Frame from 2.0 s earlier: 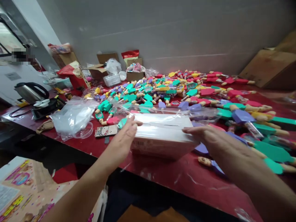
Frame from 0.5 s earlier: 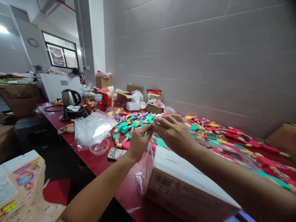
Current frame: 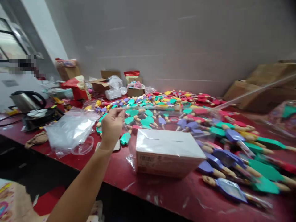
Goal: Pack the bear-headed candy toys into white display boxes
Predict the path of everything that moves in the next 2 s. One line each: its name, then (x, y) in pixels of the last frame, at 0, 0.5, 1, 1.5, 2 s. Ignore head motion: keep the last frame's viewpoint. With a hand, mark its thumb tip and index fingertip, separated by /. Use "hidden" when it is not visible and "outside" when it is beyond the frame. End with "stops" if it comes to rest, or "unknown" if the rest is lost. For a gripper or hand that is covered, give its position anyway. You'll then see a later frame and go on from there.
closed white display box: (167, 152) (167, 152) (167, 146) (165, 147) (167, 149)
clear plastic wrapping bag: (164, 133) (168, 132) (167, 137) (165, 142) (170, 145)
left hand: (124, 111)/(125, 111) (146, 111)/(146, 100) (145, 148)/(145, 151) (143, 163)/(143, 167) (142, 159)/(143, 163)

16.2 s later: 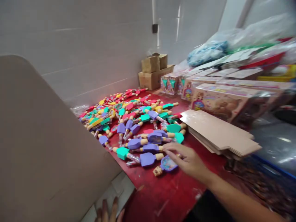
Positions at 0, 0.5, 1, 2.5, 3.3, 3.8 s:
brown cardboard insert: (217, 128) (217, 128) (124, 165) hidden outside outside
right hand: (166, 148)/(162, 148) (203, 135)/(202, 133) (159, 202)/(143, 194) (133, 179)/(135, 157) unknown

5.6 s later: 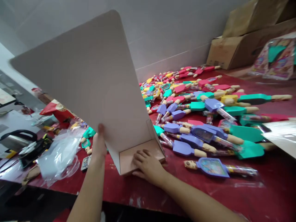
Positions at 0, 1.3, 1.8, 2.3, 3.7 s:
open white display box with tall lid: (104, 102) (122, 142) (129, 136) (129, 136) (141, 123)
brown cardboard insert: (140, 155) (114, 172) (114, 172) hidden (135, 168)
left hand: (99, 124)/(102, 125) (113, 131)/(113, 130) (108, 136)/(110, 135) (118, 132)/(116, 129) (151, 186)/(150, 173)
right hand: (133, 174)/(133, 163) (138, 123)/(143, 120) unknown

